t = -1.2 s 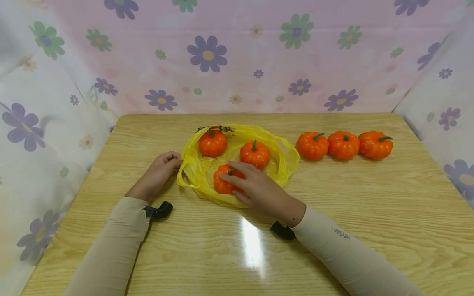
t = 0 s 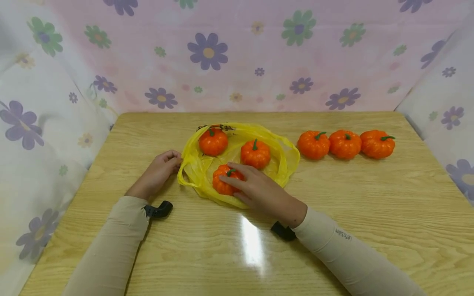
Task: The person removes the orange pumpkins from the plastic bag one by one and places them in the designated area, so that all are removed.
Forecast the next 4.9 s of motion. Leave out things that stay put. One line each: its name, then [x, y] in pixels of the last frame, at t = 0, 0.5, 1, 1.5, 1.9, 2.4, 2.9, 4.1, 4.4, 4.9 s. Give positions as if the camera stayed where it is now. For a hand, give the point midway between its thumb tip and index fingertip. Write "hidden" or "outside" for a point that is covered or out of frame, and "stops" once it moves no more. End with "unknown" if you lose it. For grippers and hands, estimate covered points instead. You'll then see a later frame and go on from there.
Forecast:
small orange pumpkin: [227, 180] [233, 178] [244, 176] [253, 172] [260, 169] [269, 167] [276, 163] [274, 166] [275, 166] [285, 163]
right hand: [232, 188] [236, 185] [248, 184] [259, 181] [266, 178] [276, 176] [282, 171] [280, 175] [280, 174] [291, 171]

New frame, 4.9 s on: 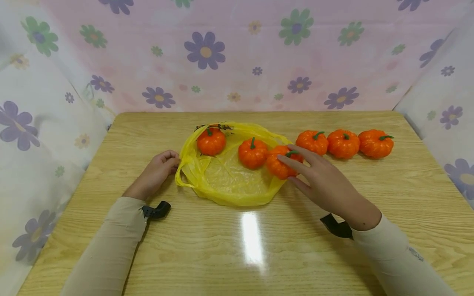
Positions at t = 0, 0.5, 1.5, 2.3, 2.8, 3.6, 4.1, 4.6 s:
small orange pumpkin: [283, 163] [300, 160] [311, 162] stops
right hand: [289, 171] [303, 168] [316, 170] [318, 171] [319, 169] [307, 164] [298, 164] [294, 162]

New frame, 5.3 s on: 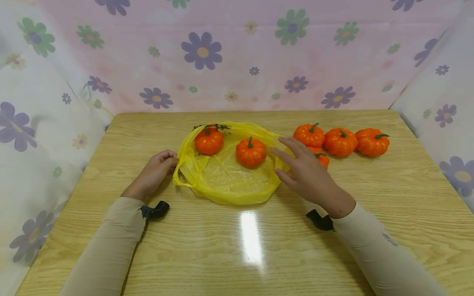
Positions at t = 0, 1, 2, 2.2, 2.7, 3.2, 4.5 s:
right hand: [278, 162] [261, 160] [253, 156] [252, 157] [249, 156] [250, 158] [252, 163]

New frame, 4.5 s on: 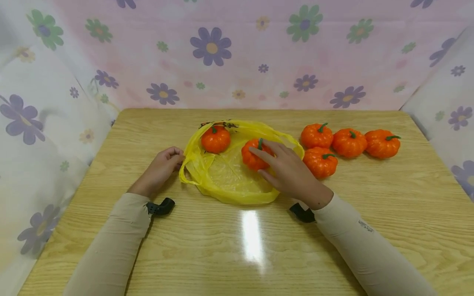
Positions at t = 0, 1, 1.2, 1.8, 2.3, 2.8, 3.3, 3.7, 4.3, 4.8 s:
small orange pumpkin: [257, 155] [271, 154] [272, 154] [276, 155] [282, 155] [288, 154] [297, 153] [300, 152] [305, 150] [316, 154]
right hand: [259, 163] [273, 162] [274, 162] [279, 164] [286, 163] [292, 161] [299, 159] [303, 158] [308, 157] [319, 162]

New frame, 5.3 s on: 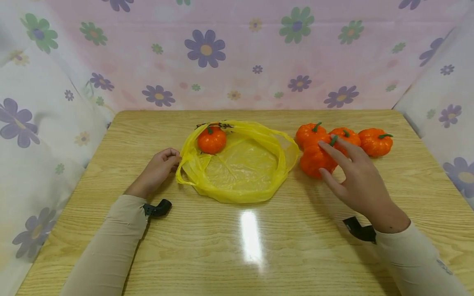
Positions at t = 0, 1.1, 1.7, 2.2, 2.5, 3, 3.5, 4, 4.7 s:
small orange pumpkin: [323, 155] [354, 148] [351, 161] stops
right hand: [326, 158] [357, 153] [354, 165] [349, 166] [351, 154] [311, 147] [272, 154] [249, 152] [226, 147]

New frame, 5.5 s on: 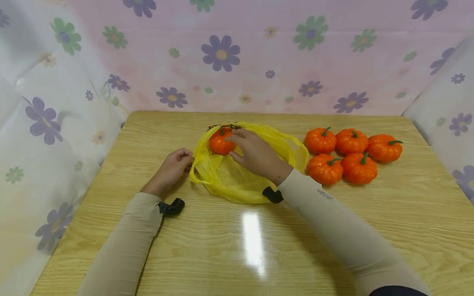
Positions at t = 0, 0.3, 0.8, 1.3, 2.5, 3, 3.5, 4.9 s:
small orange pumpkin: [223, 141] [223, 141] [222, 143] [221, 144] [222, 145] [225, 147] [230, 155] [283, 174]
yellow plastic bag: [248, 164] [248, 164] [248, 164] [248, 164] [247, 166] [246, 172] [246, 177] [241, 172]
right hand: [231, 148] [228, 148] [224, 145] [223, 146] [226, 149] [229, 152] [237, 160] [291, 185]

